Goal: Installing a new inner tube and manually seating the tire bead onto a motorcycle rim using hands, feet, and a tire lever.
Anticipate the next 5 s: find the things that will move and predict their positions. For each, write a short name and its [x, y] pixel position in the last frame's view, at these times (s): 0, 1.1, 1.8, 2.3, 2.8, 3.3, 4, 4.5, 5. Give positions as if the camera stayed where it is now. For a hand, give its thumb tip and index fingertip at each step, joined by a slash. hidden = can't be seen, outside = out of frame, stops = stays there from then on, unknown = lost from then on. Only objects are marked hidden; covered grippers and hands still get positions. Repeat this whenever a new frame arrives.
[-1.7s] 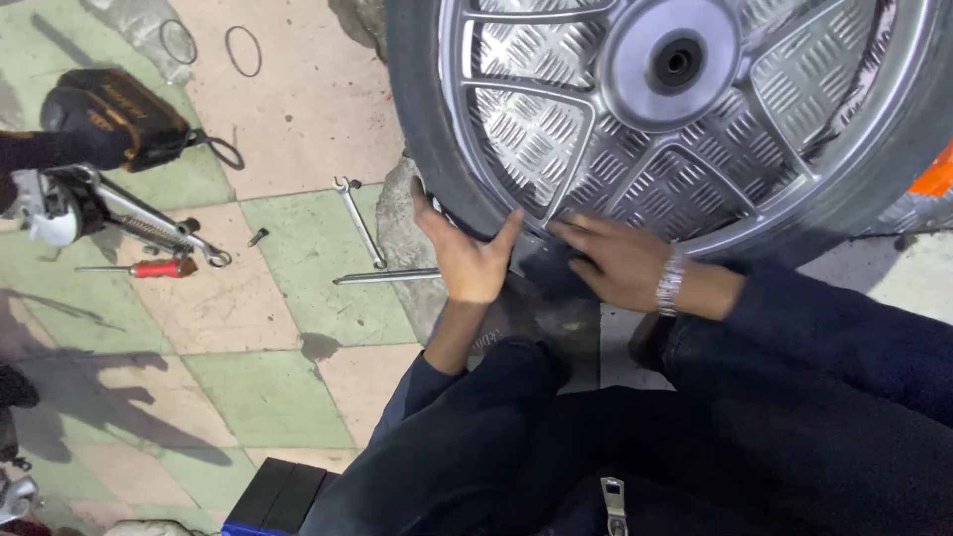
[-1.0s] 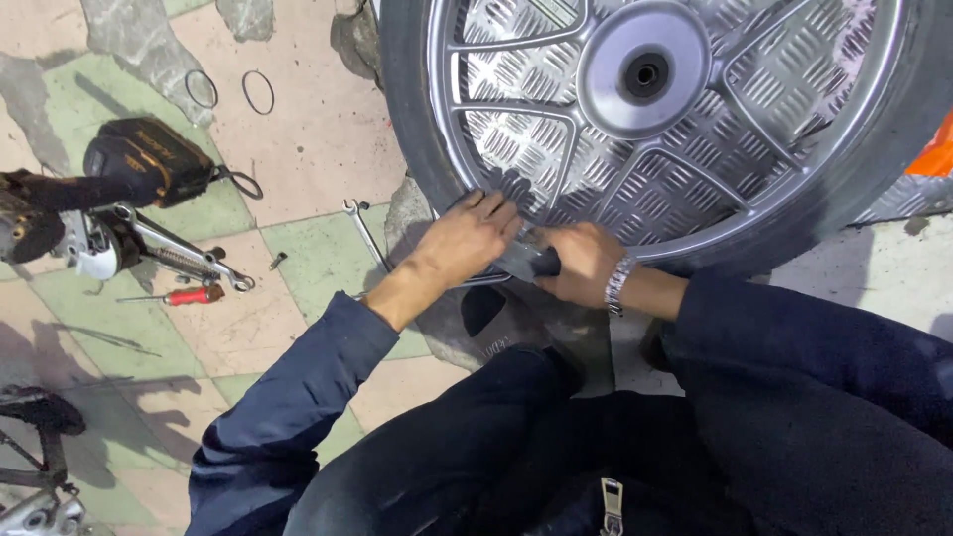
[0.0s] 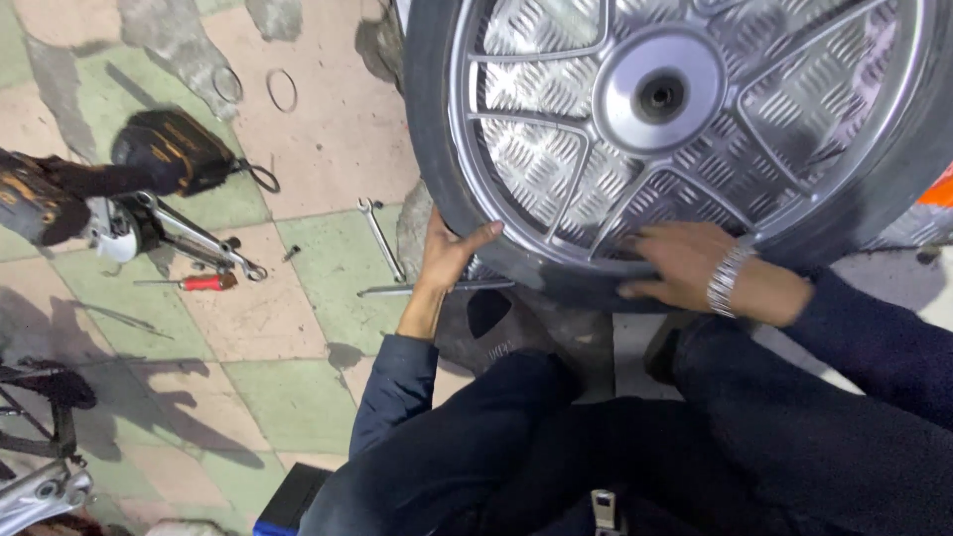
silver motorcycle wheel with black tire: [660, 95] [655, 98] [655, 100] [655, 98] [626, 64] [631, 59] [73, 52] outside [606, 46]
steel tire lever: hidden [533, 3] [533, 3] [533, 3] [533, 3] [533, 3] [475, 20] [624, 2] [736, 3]
left hand: [507, 227]/[459, 189] [624, 323]/[610, 286] [514, 229]/[475, 200] [510, 232]/[474, 199] [498, 236]/[484, 220] [592, 332]/[587, 263] unknown
right hand: [626, 295]/[629, 261] [757, 237]/[843, 203] [824, 189]/[828, 186] [818, 189]/[831, 178] [928, 31]/[931, 48] outside/[893, 134] [504, 66]/[521, 5] [624, 60]/[623, 47] outside

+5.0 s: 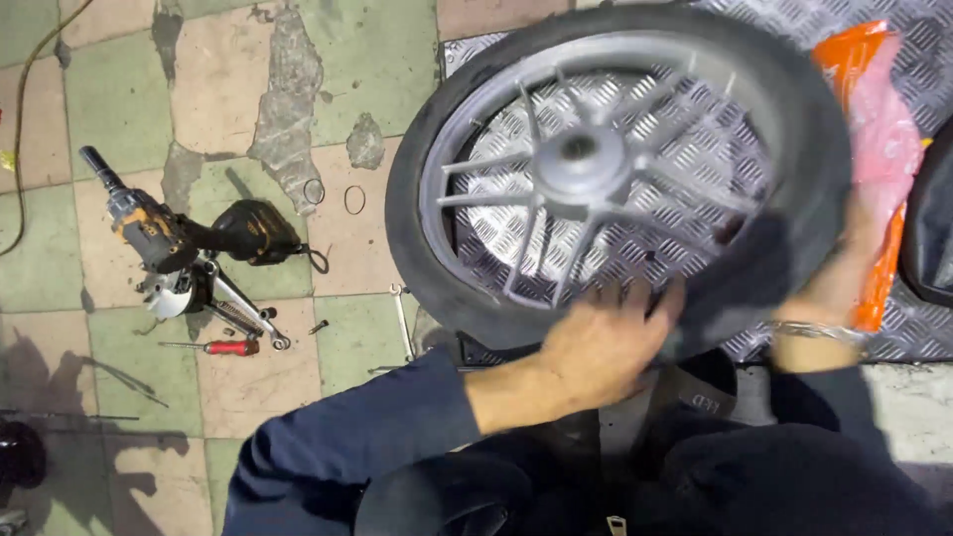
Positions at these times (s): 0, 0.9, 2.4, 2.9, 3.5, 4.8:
silver motorcycle wheel with black tire: [593, 167] [602, 196] [578, 193] [578, 193] [578, 193] [582, 201]
steel tire lever: [668, 168] [810, 180] stops
orange plastic inner tube bag: [882, 149] [882, 149] [552, 217] [538, 236] [555, 234] hidden
left hand: [626, 343]/[667, 285] [470, 143]/[442, 155] [524, 257]/[503, 221] [479, 243]/[475, 241] [492, 253]/[482, 249] [440, 213]/[394, 213]
right hand: [895, 206]/[811, 146] [745, 219]/[752, 230] [586, 233]/[587, 249] [590, 250]/[600, 189] [623, 204]/[622, 182] unknown

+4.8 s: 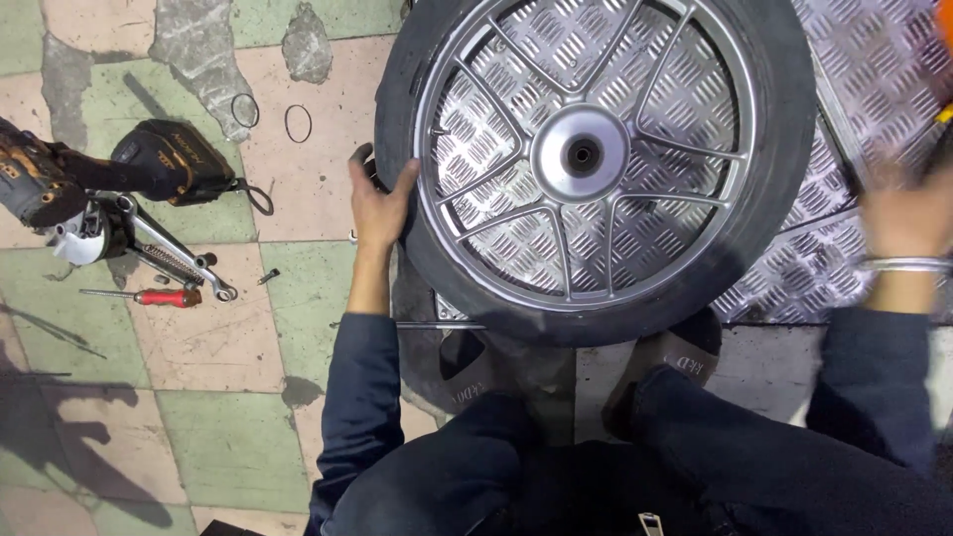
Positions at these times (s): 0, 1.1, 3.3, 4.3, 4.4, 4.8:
silver motorcycle wheel with black tire: [582, 153] [586, 127] [569, 169] [569, 147] stops
left hand: [411, 161]/[353, 156] [480, 271]/[445, 299] [482, 271]/[433, 270] [429, 200]/[357, 173] [428, 200]/[357, 173] [427, 205]/[363, 183]

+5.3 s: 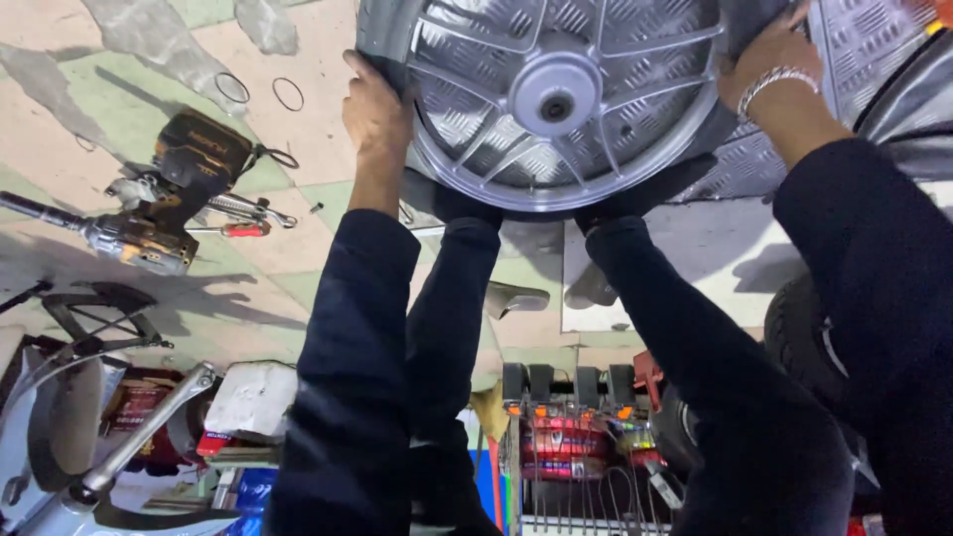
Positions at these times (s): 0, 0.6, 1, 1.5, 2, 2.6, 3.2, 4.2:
silver motorcycle wheel with black tire: [555, 97] [549, 102] [552, 96] [550, 102] [554, 87] [552, 85] [551, 71] [535, 97]
left hand: [414, 87]/[343, 52] [406, 90]/[338, 47] [403, 93]/[341, 47] [408, 49]/outside [413, 42]/outside [408, 37]/outside [404, 49]/outside [405, 6]/outside
right hand: [722, 60]/outside [700, 56]/[735, 65] [715, 71]/[789, 26] [709, 62]/[794, 25] [712, 35]/[772, 32] outside outside [642, 12]/outside

